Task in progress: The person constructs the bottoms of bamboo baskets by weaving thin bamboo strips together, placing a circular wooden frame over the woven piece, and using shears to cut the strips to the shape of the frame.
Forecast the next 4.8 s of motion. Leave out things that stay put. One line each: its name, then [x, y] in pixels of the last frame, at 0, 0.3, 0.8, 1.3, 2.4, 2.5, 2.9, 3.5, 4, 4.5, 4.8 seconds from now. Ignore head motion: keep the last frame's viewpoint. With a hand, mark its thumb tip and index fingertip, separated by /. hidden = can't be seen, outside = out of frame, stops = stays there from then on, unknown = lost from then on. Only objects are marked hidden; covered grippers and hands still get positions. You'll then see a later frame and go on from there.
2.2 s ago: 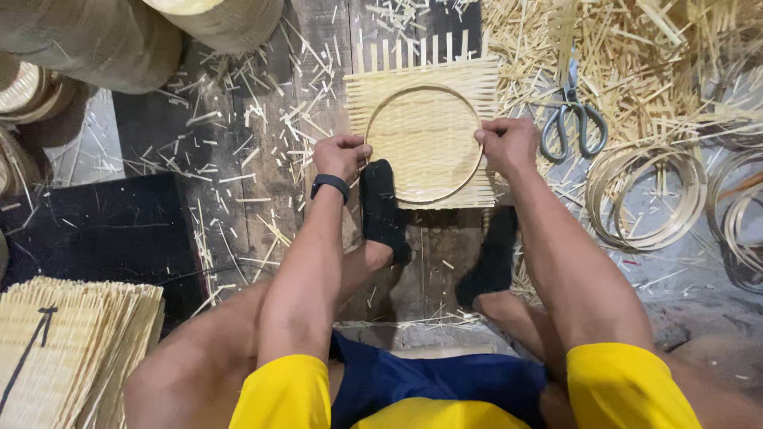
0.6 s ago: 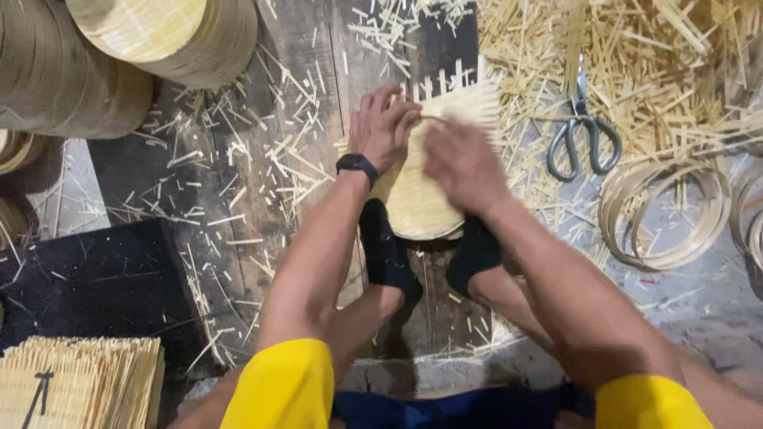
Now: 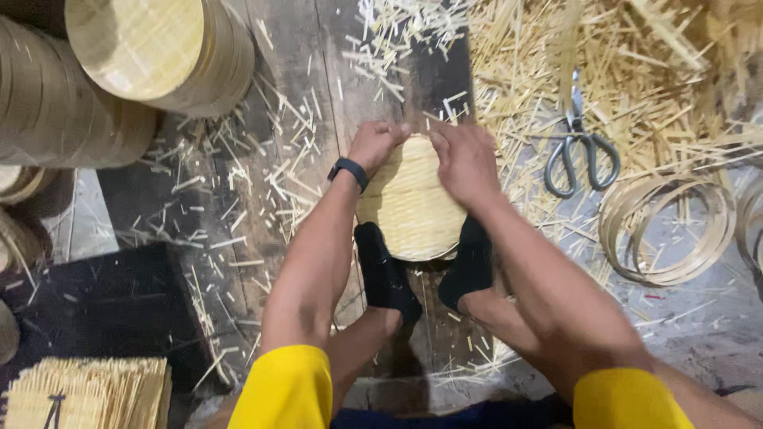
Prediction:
woven bamboo basket tray: [412, 200] [411, 202] [419, 209] [411, 213] [403, 199] [398, 193] [417, 200] [425, 203] [429, 210] [424, 215] [418, 213]
round wooden mold: hidden hidden hidden hidden [399, 197] [395, 191] [423, 199] [428, 204] [432, 211] [427, 216] [421, 216]
large metal shears: [578, 137] [578, 137] [578, 137] [578, 137] [556, 142] [551, 147] [561, 226] [506, 185] [493, 177] [480, 175] [490, 179]
left hand: [408, 129]/[399, 145] [407, 130]/[392, 150] [357, 136]/[358, 141] [360, 173]/[363, 185] [407, 205]/[357, 183] [426, 192]/[373, 172] [442, 223]/[433, 185] [445, 218]/[406, 165] [440, 241]/[433, 173] [431, 249]/[449, 188] [442, 217]/[413, 174]
right hand: [437, 139]/[436, 138] [441, 135]/[443, 150] [386, 138]/[400, 135] [367, 162]/[406, 143] [543, 184]/[574, 165] [540, 188]/[561, 172] [541, 244]/[555, 250] [516, 198]/[532, 186] [496, 194]/[528, 172] [501, 190]/[512, 179] [494, 197]/[519, 178]

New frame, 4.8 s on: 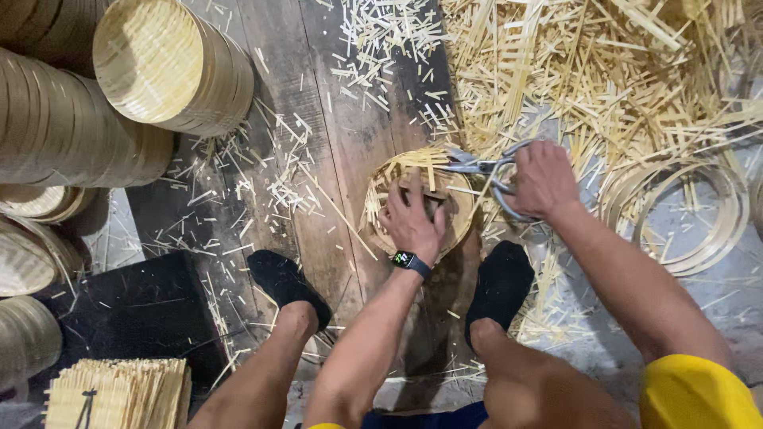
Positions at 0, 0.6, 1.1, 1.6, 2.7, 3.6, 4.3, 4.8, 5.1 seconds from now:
round wooden mold: [423, 209] [422, 208] [422, 209] [428, 207] [429, 208] [424, 209] [420, 221] [436, 225] [436, 225]
large metal shears: [491, 168] [486, 169] [496, 166] [506, 159] [500, 167] [485, 170] [494, 168] [582, 199] [580, 203]
left hand: [445, 209]/[411, 169] [429, 230]/[449, 197] [445, 229]/[406, 185] [441, 234]/[412, 172] [436, 240]/[434, 174] [422, 235]/[432, 181] [410, 231]/[442, 203] [414, 188]/[391, 170] [431, 177]/[420, 156]
right hand: [499, 187]/[525, 166] [511, 174]/[525, 165] [512, 178]/[532, 167] [517, 173]/[538, 153] [511, 179]/[533, 164] [500, 180]/[528, 172] [509, 179]/[526, 170] [575, 211]/[589, 217] [566, 206]/[573, 206]

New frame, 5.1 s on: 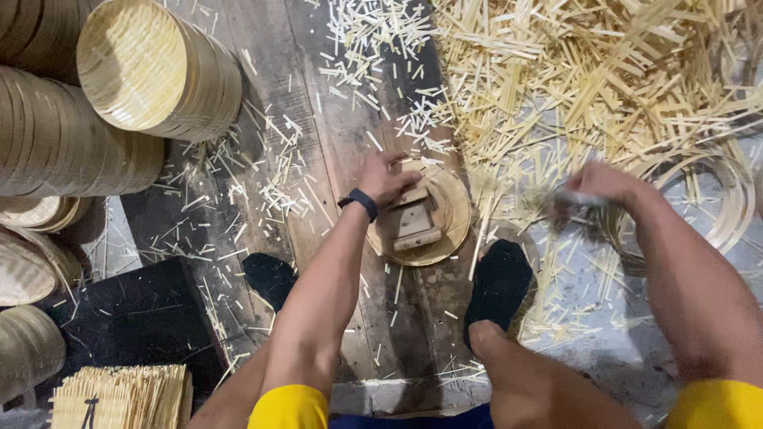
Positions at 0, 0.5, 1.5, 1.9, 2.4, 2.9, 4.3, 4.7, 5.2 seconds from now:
woven bamboo basket tray: [420, 213] [428, 220] [422, 228] [424, 232] [428, 223] [425, 213] [430, 197] [387, 201] [361, 193]
round wooden mold: [416, 217] [416, 217] [416, 217] [416, 217] [416, 217] [416, 217] [441, 210] [466, 230] [480, 251]
large metal shears: [570, 197] [541, 141] stops
left hand: [418, 176]/[406, 155] [432, 174]/[425, 164] [380, 203]/[373, 201] [381, 206]/[371, 202] [390, 250]/[386, 251] [421, 263]/[421, 263] [403, 211]/[402, 190] [324, 186]/[339, 210] [306, 211]/[318, 206]
right hand: [555, 200]/[564, 200] [467, 194]/[472, 193] [471, 220]/[474, 221] [471, 221]/[476, 225] [476, 223]/[482, 226] [475, 223]/[482, 224] [449, 218]/[432, 209] [521, 230]/[482, 213] [525, 253]/[496, 233]

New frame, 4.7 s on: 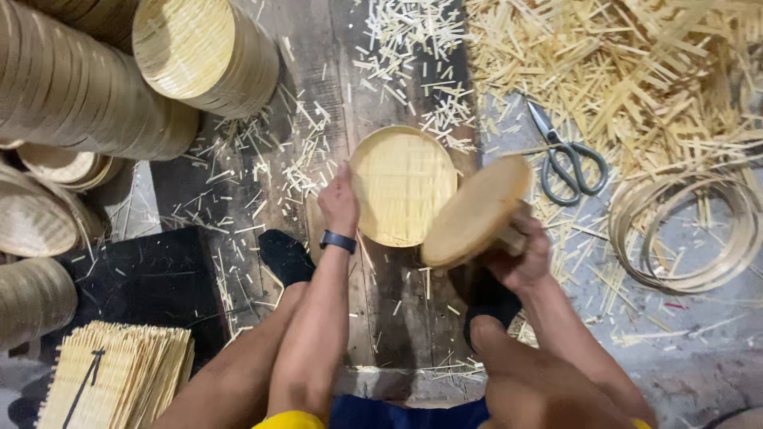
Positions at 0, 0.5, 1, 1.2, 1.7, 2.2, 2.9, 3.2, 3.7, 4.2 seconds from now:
woven bamboo basket tray: [402, 186] [377, 179] [383, 210] [364, 132] outside stops
round wooden mold: [477, 213] [485, 238] [485, 236] [484, 225] [466, 229] [473, 273] [438, 289] stops
large metal shears: [558, 147] [558, 147] [558, 147] [558, 147] [558, 147] [558, 147] [558, 147] [558, 147] [558, 147] [579, 142]
stack of woven bamboo mats: [117, 378] [117, 378] [117, 378] [117, 378] [117, 378] [139, 394] [162, 399] [163, 396] [175, 329] [180, 285]
left hand: [344, 167]/[354, 192] [323, 192]/[333, 189] [359, 234]/[360, 233] [336, 167]/[342, 165] [265, 269]/[264, 239] [224, 397]/[162, 375] [208, 389]/[183, 374] [198, 391]/[161, 378] [216, 333]/[175, 316] [265, 315]/[221, 292]
right hand: [528, 219]/[492, 203] [529, 247]/[502, 227] [531, 239]/[500, 226] [532, 230]/[501, 219] [512, 226]/[493, 216] [538, 234]/[529, 225] [525, 263]/[511, 271] [542, 285]/[532, 289] [534, 290]/[522, 292] [587, 190]/[605, 181]

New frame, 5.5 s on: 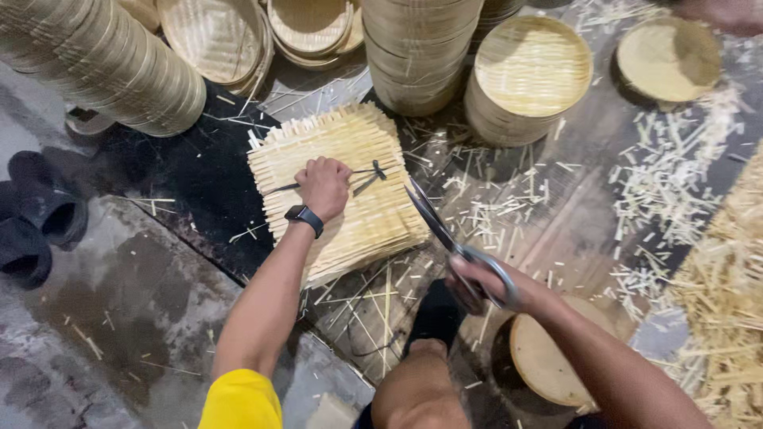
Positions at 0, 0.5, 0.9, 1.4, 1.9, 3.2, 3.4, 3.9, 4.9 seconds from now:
round wooden mold: [563, 355] [563, 355] [563, 355] [563, 355] [563, 355] [563, 355] [563, 355] [563, 355] [560, 275]
large metal shears: [458, 249] [414, 219] [417, 216] [419, 217] [424, 219] hidden hidden [647, 420] [652, 352]
black tie strap: [355, 175] [355, 175] [358, 170] [360, 170] [333, 177] hidden hidden outside outside
left hand: [348, 174]/[347, 176] [358, 168]/[355, 179] [357, 164]/[355, 177] [358, 166]/[355, 178] [360, 172]/[353, 181] [447, 293]/[443, 295] [475, 330]/[466, 329] outside [290, 184]/[281, 159]
right hand: [457, 262]/[458, 282] [420, 227]/[422, 260] [423, 226]/[421, 257] [410, 234]/[424, 249] [415, 239]/[420, 246] unknown

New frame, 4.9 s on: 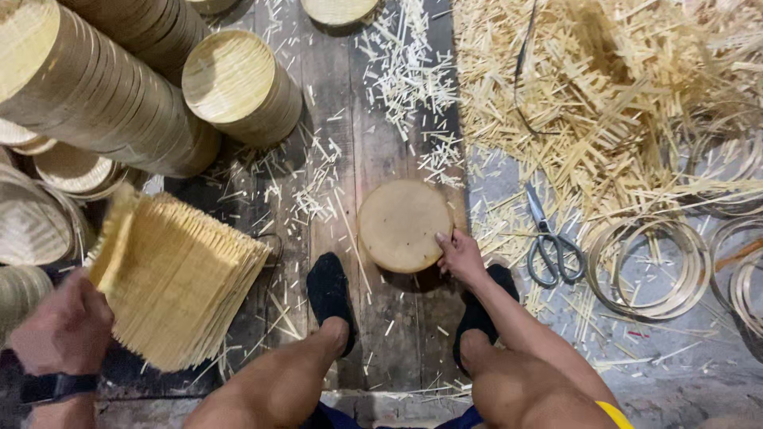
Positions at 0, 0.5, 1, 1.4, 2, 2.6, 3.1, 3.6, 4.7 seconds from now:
round wooden mold: [405, 225] [417, 222] [429, 219] [438, 217] hidden hidden hidden hidden hidden
square woven bamboo mat: [112, 238] [400, 224] [403, 224] [349, 199] [389, 207] [411, 213] [412, 216] [406, 214] [414, 210]
square woven bamboo mat: hidden hidden hidden hidden [384, 205] [130, 231] [211, 238] stops
left hand: [153, 311]/[142, 296] [383, 277]/[396, 261] [349, 222]/[341, 225] [300, 223]/[297, 222] [367, 229]/[334, 208] [240, 308]/[240, 307] [349, 219]/[324, 211] [363, 222]/[356, 218] [406, 271]/[424, 226]
right hand: [438, 236]/[439, 239] [460, 226]/[448, 229] [458, 227]/[458, 235] [460, 222]/[453, 226] [451, 228]/[455, 226] [449, 222]/[464, 214] [451, 219]/[460, 210] [449, 218]/[463, 210] [618, 285]/[630, 282]

